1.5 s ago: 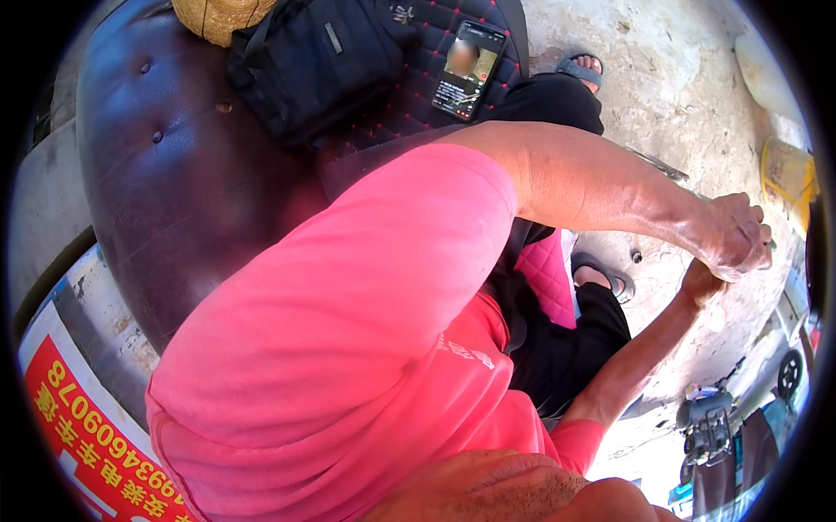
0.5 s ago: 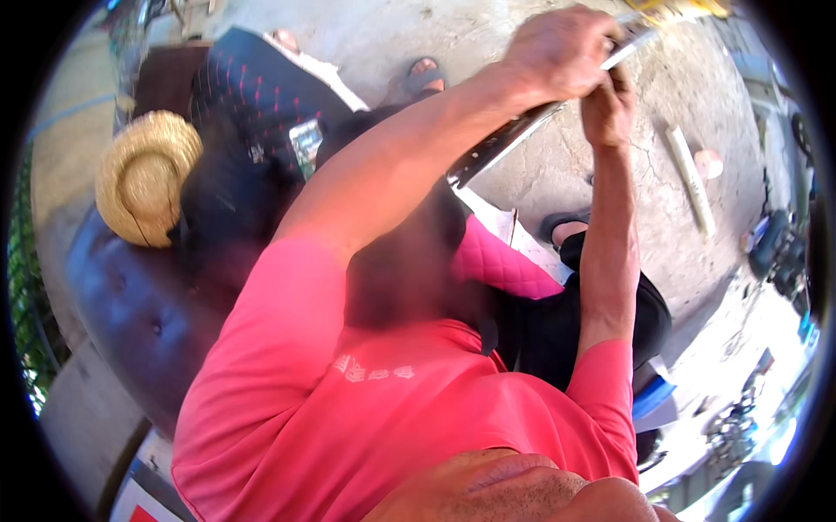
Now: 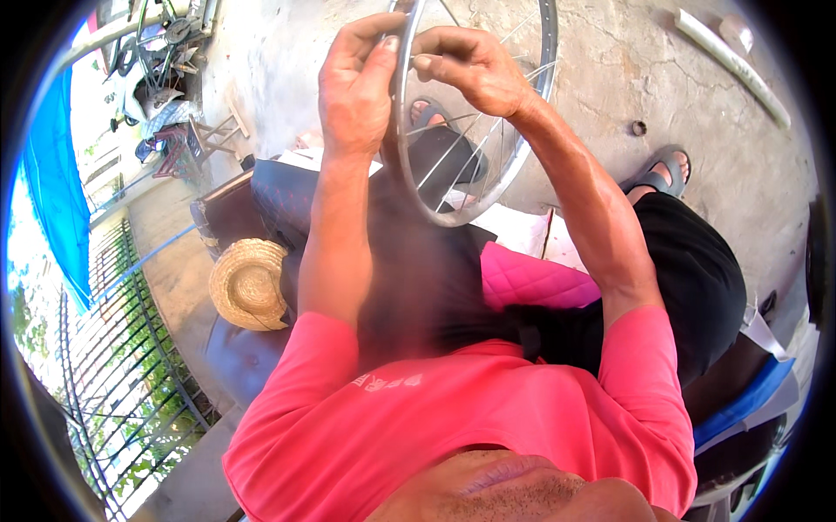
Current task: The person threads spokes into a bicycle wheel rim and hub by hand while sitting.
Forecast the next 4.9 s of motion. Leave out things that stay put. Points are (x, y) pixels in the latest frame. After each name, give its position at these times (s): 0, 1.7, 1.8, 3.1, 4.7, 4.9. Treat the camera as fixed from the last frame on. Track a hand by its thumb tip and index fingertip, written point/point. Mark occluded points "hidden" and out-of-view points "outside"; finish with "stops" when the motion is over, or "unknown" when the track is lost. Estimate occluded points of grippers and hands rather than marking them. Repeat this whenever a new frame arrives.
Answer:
left hand: (387, 40)/(396, 19) (370, 38)/(393, 17) (371, 37)/(394, 18) (417, 41)/(409, 11) (443, 66)/(406, 15) (445, 62)/(407, 13)
right hand: (418, 62)/(405, 59) (406, 62)/(401, 65) (407, 60)/(401, 61) outside/(477, 0) (525, 97)/(542, 92) (527, 93)/(534, 93)

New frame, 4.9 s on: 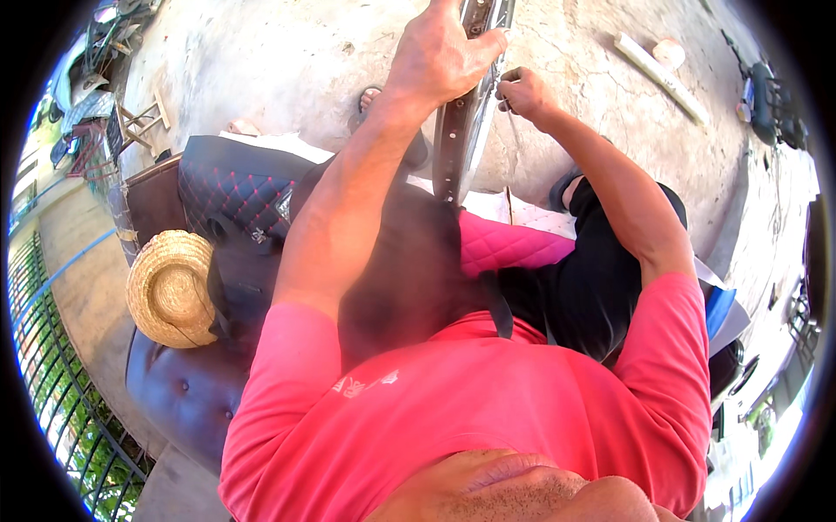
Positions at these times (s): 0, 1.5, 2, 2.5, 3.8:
metal spoked bicycle wheel: (468, 99) (555, 91) (558, 101) (558, 102) (551, 108)
left hand: (503, 29)/outside (606, 172)/(588, 148) (604, 208)/(589, 196) (601, 211)/(588, 200) (597, 220)/(593, 201)
right hand: (497, 84)/(500, 85) (575, 45)/(574, 58) (552, 69)/(555, 75) (544, 99)/(538, 93) (537, 117)/(541, 98)

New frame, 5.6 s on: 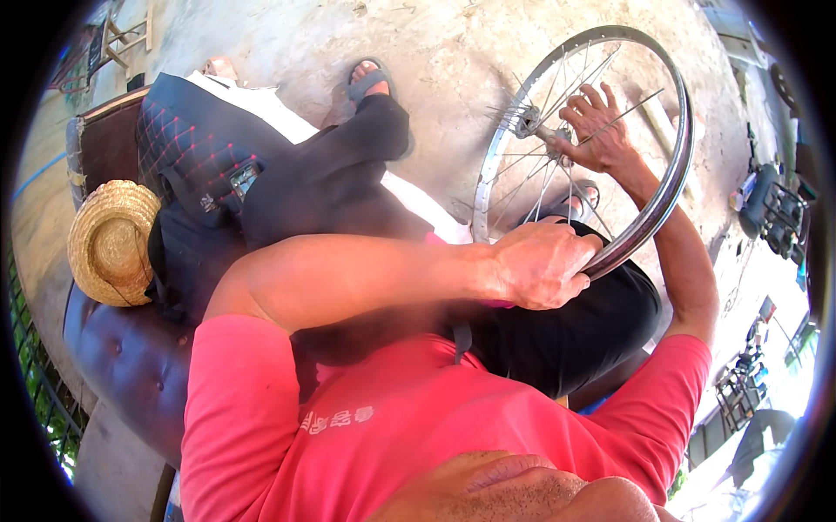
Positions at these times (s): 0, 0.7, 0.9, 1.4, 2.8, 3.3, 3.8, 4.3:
left hand: (581, 279)/(573, 262) (583, 273)/(575, 254) (584, 271)/(576, 252) (585, 270)/(576, 249) (566, 294)/(564, 275) (576, 283)/(572, 261) (592, 269)/(581, 250) (613, 244)/(578, 228)
right hand: (558, 140)/(569, 116) (565, 130)/(575, 112) (566, 127)/(571, 110) (555, 122)/(552, 111) (549, 150)/(549, 133) (578, 79)/(569, 62) (603, 20)/(593, 6) (588, 72)/(589, 71)

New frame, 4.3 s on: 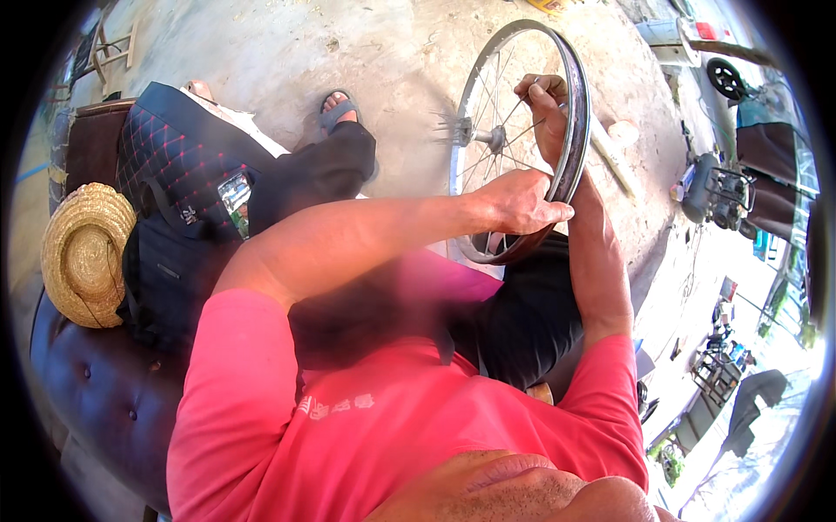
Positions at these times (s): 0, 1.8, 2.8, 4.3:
metal spoked bicycle wheel: (515, 141) (469, 172) (452, 138) (438, 130)
left hand: (568, 213)/(537, 210) (501, 125)/(492, 110) (468, 91)/(466, 82) (457, 84)/(450, 77)
right hand: (534, 88)/(534, 87) (485, 145)/(476, 130) (436, 130)/(419, 113) (460, 106)/(429, 93)

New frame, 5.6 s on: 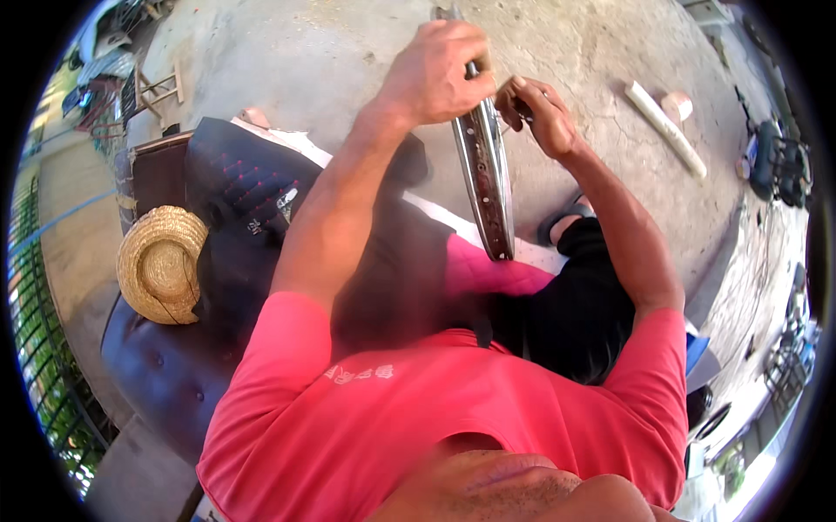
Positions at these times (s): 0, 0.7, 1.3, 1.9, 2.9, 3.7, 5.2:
metal spoked bicycle wheel: (478, 141) (484, 151) (490, 154) (491, 146) stops
left hand: (485, 79)/(481, 65) (505, 87)/(493, 77) (511, 81)/(501, 75) (514, 81)/(509, 65) (513, 80)/(502, 70) (511, 78)/(507, 67) (508, 74)/(512, 67)
right hand: (514, 70)/(500, 101) (490, 65)/(479, 68) (500, 62)/(483, 69) (517, 64)/(498, 80) (513, 73)/(496, 80) (518, 82)/(496, 82) (503, 74)/(483, 73)

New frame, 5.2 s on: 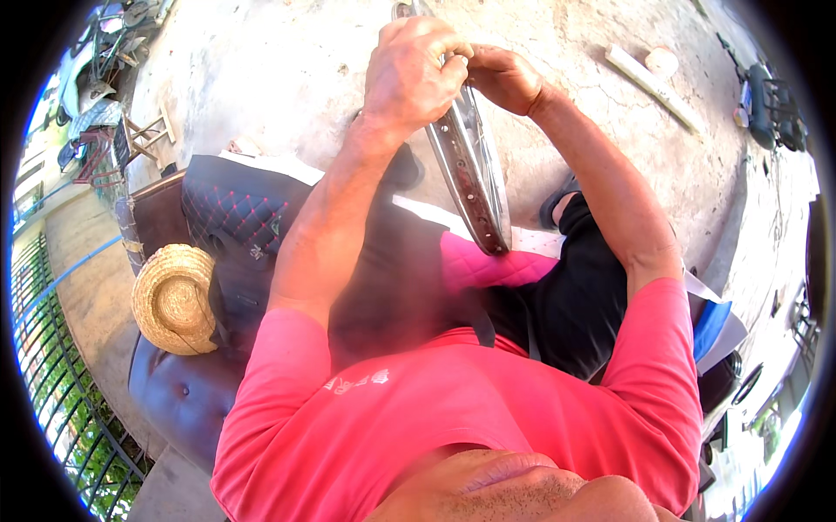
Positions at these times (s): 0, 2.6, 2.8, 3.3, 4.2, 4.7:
metal spoked bicycle wheel: (460, 133) (501, 131) (506, 126) (525, 129) (526, 129) (496, 106)
left hand: (460, 59)/(463, 50) (490, 71)/(506, 76) (501, 83)/(521, 83) (534, 96)/(550, 95) (532, 82)/(545, 96) (509, 47)/(514, 70)
right hand: (464, 60)/(445, 64) (517, 65)/(500, 69) (532, 64)/(527, 75) (527, 79)/(513, 77) (532, 72)/(519, 81) (509, 46)/(496, 61)

